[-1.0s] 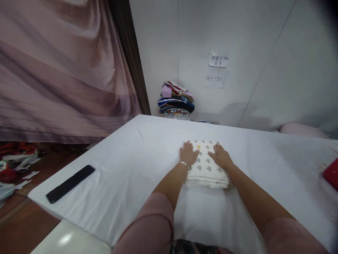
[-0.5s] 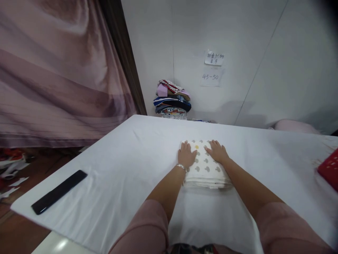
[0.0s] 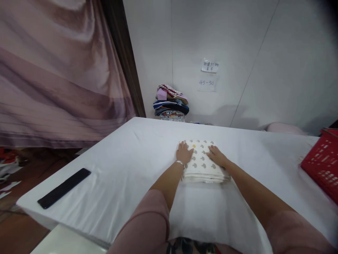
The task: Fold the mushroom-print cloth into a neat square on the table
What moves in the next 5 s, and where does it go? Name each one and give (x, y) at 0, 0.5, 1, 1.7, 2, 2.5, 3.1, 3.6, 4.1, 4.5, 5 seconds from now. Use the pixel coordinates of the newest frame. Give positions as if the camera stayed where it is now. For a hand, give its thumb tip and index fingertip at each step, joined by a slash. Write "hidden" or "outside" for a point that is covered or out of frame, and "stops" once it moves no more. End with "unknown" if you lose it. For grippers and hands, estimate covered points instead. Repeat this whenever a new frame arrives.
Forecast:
white mushroom-print cloth: (202, 160) (201, 161) (207, 175) (207, 174) (206, 173) (204, 171) stops
left hand: (192, 150)/(186, 144) (189, 164)/(179, 161) (204, 204)/(193, 189) (176, 166)/(176, 158) (175, 164)/(179, 159) (209, 190)/(210, 180) (220, 213)/(219, 200) (218, 211)/(217, 201) (221, 211)/(218, 201) (224, 194)/(219, 190) (218, 187)/(218, 192)
right hand: (207, 154)/(209, 148) (224, 173)/(225, 165) (211, 186)/(209, 173) (211, 189)/(207, 179) (211, 188)/(206, 178) (217, 183)/(213, 175) (240, 172)/(242, 177) (240, 172)/(242, 176) (240, 172)/(243, 175) (239, 171)/(243, 176) (242, 179)/(240, 179)

